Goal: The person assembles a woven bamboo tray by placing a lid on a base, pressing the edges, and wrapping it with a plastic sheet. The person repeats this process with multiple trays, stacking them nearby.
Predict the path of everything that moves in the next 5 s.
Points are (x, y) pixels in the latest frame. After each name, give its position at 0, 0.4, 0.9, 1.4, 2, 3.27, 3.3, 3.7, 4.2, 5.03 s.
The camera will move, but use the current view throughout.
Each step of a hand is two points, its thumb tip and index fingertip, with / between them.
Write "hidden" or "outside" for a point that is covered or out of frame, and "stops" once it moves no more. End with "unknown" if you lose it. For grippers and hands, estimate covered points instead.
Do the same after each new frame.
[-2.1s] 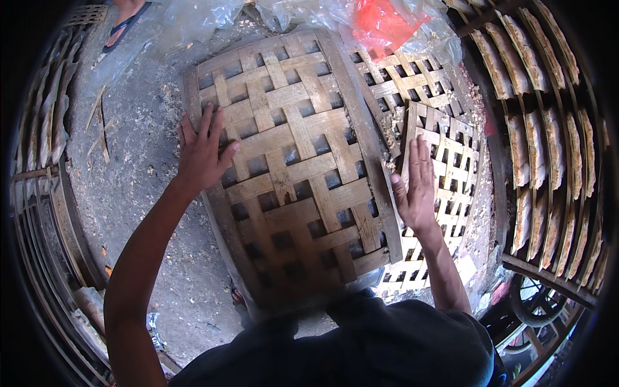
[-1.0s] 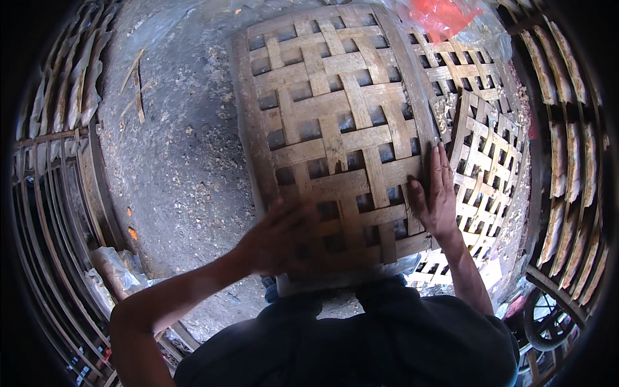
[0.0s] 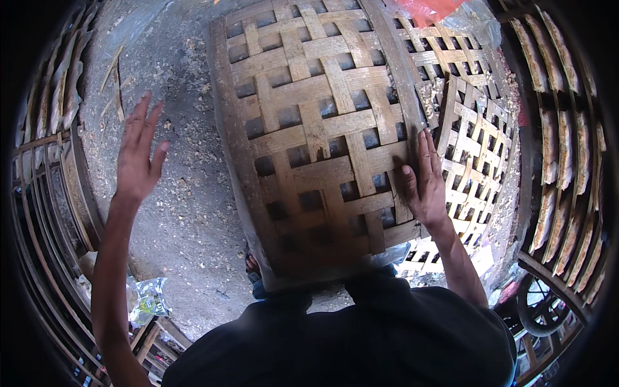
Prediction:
left hand: (167, 139)/(160, 101) (145, 145)/(140, 121) (188, 156)/(188, 129) (265, 217)/(272, 208) (269, 236)/(271, 233) (199, 148)/(200, 145) (199, 151)/(200, 148) (182, 134)/(184, 130) (209, 100)/(208, 80) outside
right hand: (406, 167)/(423, 131) (428, 161)/(436, 133) (418, 235)/(419, 221) (422, 235)/(421, 231) (483, 82)/(493, 72) (386, 0)/outside outside outside unknown

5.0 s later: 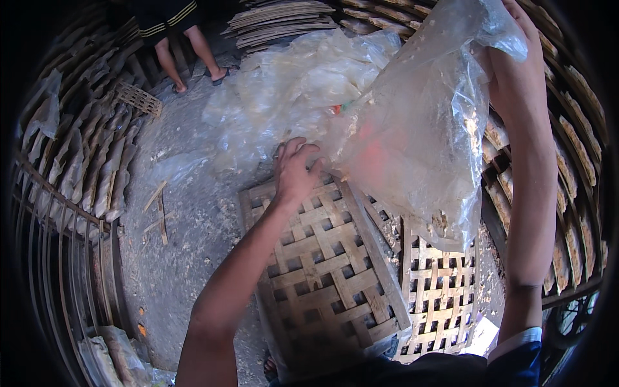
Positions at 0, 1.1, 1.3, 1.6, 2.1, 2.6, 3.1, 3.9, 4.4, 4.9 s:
clear plastic sheet: (418, 135) (427, 139) (393, 163) (341, 207) (304, 256) (308, 265) (318, 273) stops
left hand: (322, 167)/(308, 136) (298, 264)/(300, 263) (281, 290)/(289, 290) (268, 291)/(276, 286) (261, 309)/(268, 312) (261, 307)/(267, 308) (274, 321)/(277, 327) (281, 334)/(271, 321) (300, 380)/(310, 374) (294, 380)/(303, 376)

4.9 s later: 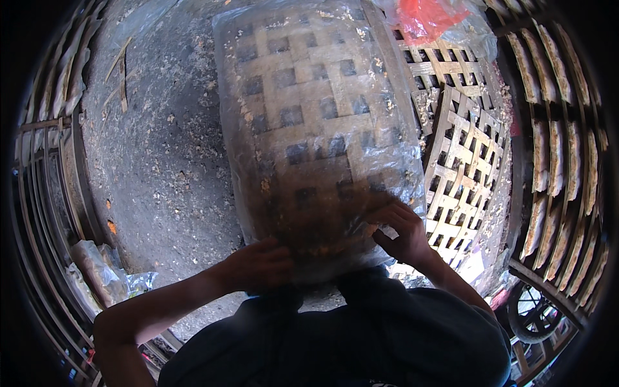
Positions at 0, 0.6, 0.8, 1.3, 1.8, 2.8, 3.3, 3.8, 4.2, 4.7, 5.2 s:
left hand: (275, 280)/(285, 276) (302, 265)/(337, 256) (300, 270)/(332, 257) (289, 265)/(307, 258) (166, 165)/(167, 156) (261, 203)/(272, 194) (262, 192)/(276, 185) (161, 161)/(165, 150) (280, 209)/(286, 170) (272, 212)/(285, 165) (252, 150)/(265, 113)
right hand: (376, 230)/(372, 220) (389, 208)/(399, 183) (387, 209)/(391, 188) (387, 208)/(391, 189) (346, 265)/(331, 254) (394, 209)/(397, 176) (456, 178)/(455, 165) (432, 179)/(439, 156) (369, 199)/(372, 154) (390, 187)/(399, 146) (389, 186)/(399, 148)

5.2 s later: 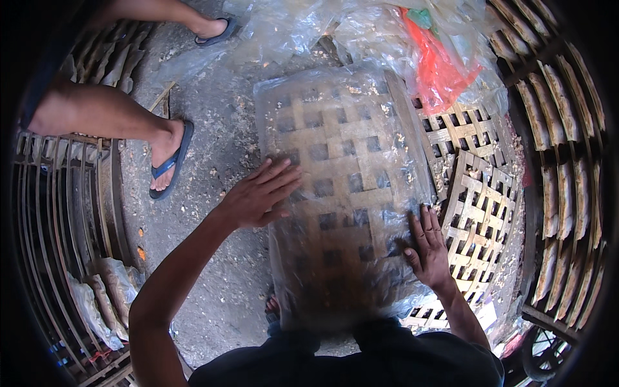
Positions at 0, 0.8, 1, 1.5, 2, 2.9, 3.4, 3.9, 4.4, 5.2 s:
left hand: (287, 212)/(300, 180) (234, 109)/(228, 91) (293, 139)/(286, 111) (300, 146)/(292, 115) (295, 147)/(288, 116) unknown
right hand: (405, 249)/(415, 215) (405, 254)/(415, 220) (399, 224)/(409, 184) (395, 108)/(408, 84) (368, 113)/(379, 86) (393, 91)/(412, 74) (442, 113)/(460, 96) (431, 180)/(449, 147) (390, 181)/(394, 143) (387, 194)/(400, 163)

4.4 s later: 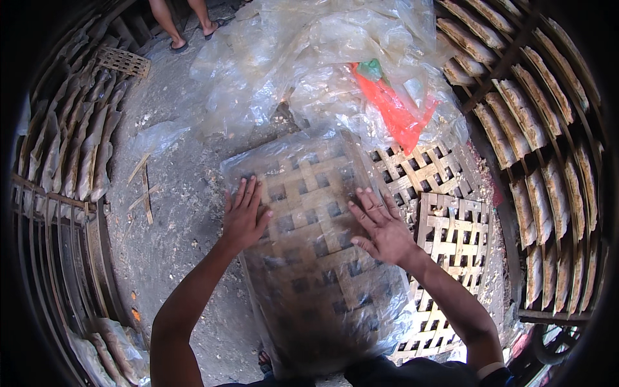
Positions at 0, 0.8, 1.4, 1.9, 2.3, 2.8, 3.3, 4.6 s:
left hand: (270, 211)/(258, 184) (259, 204)/(248, 173) (202, 188)/(188, 171) (197, 168)/(184, 153) (237, 168)/(225, 149) (300, 316)/(311, 290) (308, 371)/(321, 353) (243, 253)/(237, 256)
right hand: (354, 240)/(354, 203) (353, 251)/(362, 220) (351, 252)/(362, 220) (349, 250)/(361, 218) (359, 249)/(370, 217) (373, 271)/(381, 241) (354, 286)/(362, 257) (408, 279)/(425, 266)

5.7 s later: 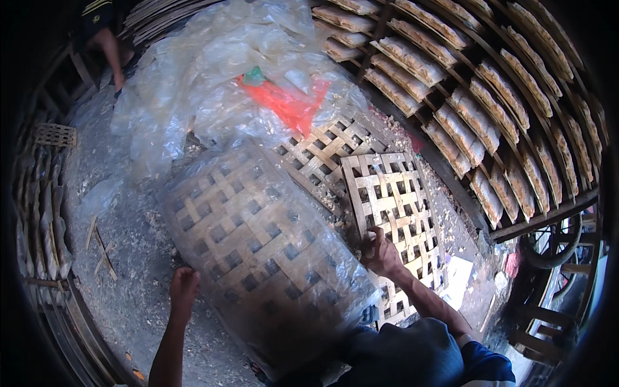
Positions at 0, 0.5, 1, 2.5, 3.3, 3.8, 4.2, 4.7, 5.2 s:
woven bamboo tray: (397, 227) (464, 208) (460, 208) (428, 152) (248, 239) (255, 252) stops
left hand: (195, 273)/(193, 272) (196, 269)/(191, 270) (189, 268)/(188, 270) (181, 261)/(182, 261) (171, 260)/(184, 260) (210, 285)/(207, 282) (210, 285)/(206, 283) stops
right hand: (362, 256)/(371, 227) (486, 218)/(485, 205) (496, 203)/(508, 184) (519, 148)/(525, 110) (297, 173)/(297, 171) (302, 204)/(305, 184) (303, 207)/(308, 186) (285, 187)/(269, 161) (283, 182)/(276, 169)

